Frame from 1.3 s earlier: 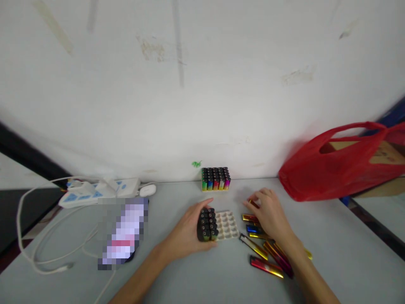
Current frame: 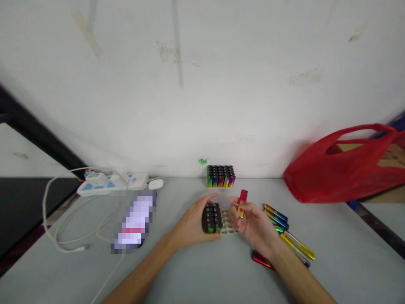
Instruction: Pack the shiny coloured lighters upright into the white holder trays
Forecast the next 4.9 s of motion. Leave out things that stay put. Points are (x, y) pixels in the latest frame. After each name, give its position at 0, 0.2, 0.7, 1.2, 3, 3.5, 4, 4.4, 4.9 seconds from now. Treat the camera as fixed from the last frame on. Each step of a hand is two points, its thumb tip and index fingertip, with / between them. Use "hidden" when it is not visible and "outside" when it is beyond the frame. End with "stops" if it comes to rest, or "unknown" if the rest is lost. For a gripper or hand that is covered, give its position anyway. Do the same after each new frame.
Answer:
red and gold lighter: (242, 203) (241, 204) (244, 208) (245, 212) (232, 210) (223, 213) stops
left hand: (219, 238)/(217, 196) (218, 238)/(217, 196) (217, 239)/(216, 196) (217, 246)/(217, 196) (217, 248)/(217, 196) stops
right hand: (238, 206)/(232, 202) (242, 196)/(232, 204) (244, 195)/(246, 220) (241, 200)/(245, 223) (230, 203)/(223, 206) (221, 214)/(216, 209) (223, 211)/(215, 208) (223, 210)/(216, 213) (261, 198)/(262, 200)

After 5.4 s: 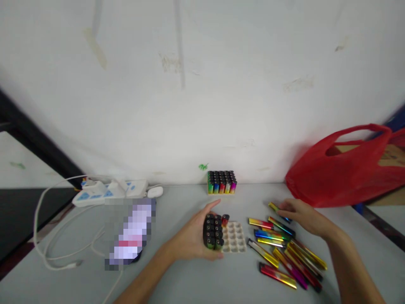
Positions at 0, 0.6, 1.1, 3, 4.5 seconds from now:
blue and gold lighter: (280, 212) (250, 210) (238, 213) (247, 216) (244, 221)
left hand: (223, 266)/(220, 201) (207, 227)/(218, 197) (207, 212)/(220, 199) (208, 208)/(216, 200) (209, 208)/(214, 198)
right hand: (277, 210)/(282, 213) (243, 188)/(242, 203) (236, 197)/(234, 213) (245, 204)/(240, 224) (241, 206)/(245, 232)

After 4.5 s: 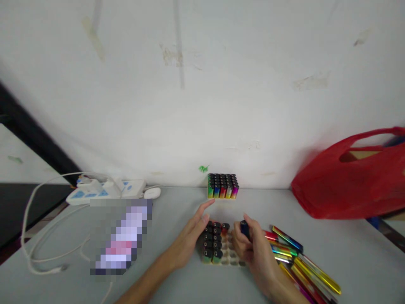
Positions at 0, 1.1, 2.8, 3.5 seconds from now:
blue and gold lighter: (245, 231) (242, 231) hidden (230, 236)

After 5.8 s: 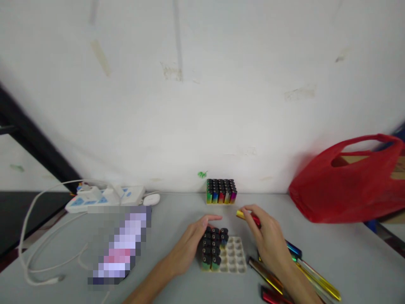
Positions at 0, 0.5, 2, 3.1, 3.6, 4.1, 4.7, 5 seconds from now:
red and gold lighter: (249, 217) (260, 218) (244, 232) (243, 234) (240, 235) (241, 234) (236, 240) (229, 247)
right hand: (243, 211)/(240, 213) (252, 209)/(253, 227) (241, 217)/(241, 244) (241, 218)/(244, 246) (241, 220)/(242, 248) (243, 218)/(240, 245) (232, 229)/(233, 234) (225, 245)/(228, 245)

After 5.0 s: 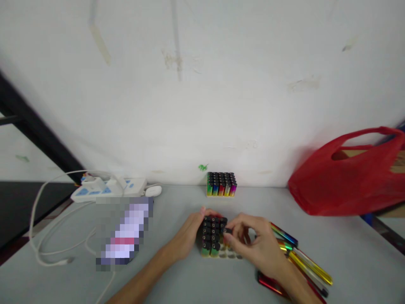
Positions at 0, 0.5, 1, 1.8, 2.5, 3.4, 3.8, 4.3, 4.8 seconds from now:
red and gold lighter: (273, 285) (273, 285) (273, 285) (241, 238) (242, 215) (240, 220) stops
left hand: (204, 207)/(221, 219) (204, 207)/(221, 220) (206, 206)/(223, 221) (205, 205)/(224, 221) (204, 206)/(222, 221) (220, 279)/(215, 198) (212, 268)/(217, 202) (212, 262)/(217, 203) (213, 260)/(219, 206)
right hand: (224, 234)/(226, 235) (224, 238)/(225, 238) (238, 239)/(241, 241) (240, 233)/(241, 234) (243, 200)/(245, 227) (239, 205)/(242, 232) (239, 205)/(242, 232) (237, 208)/(243, 235) (238, 209)/(244, 232)

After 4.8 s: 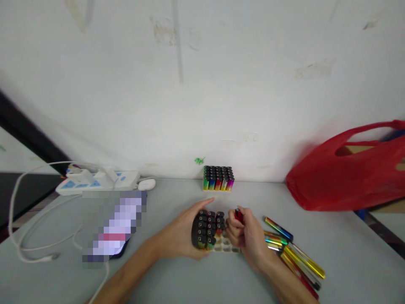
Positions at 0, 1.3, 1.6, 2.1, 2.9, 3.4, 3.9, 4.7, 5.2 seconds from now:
red and gold lighter: (239, 217) (237, 216) (237, 217) (237, 217) (236, 214) (231, 231) (223, 241) (222, 235) (219, 236)
left hand: (207, 255)/(214, 200) (208, 258)/(216, 208) (208, 258)/(217, 208) (207, 257)/(216, 209) (208, 258)/(216, 209) (207, 259)/(216, 208) (208, 259)/(216, 208) (208, 258)/(216, 208) (208, 258)/(214, 204)
right hand: (234, 205)/(240, 227) (234, 202)/(238, 227) (234, 202)/(238, 226) (234, 202)/(237, 227) (232, 202)/(229, 213) (227, 235)/(225, 229) (219, 246)/(217, 241) (216, 238)/(216, 234) (242, 226)/(241, 229)

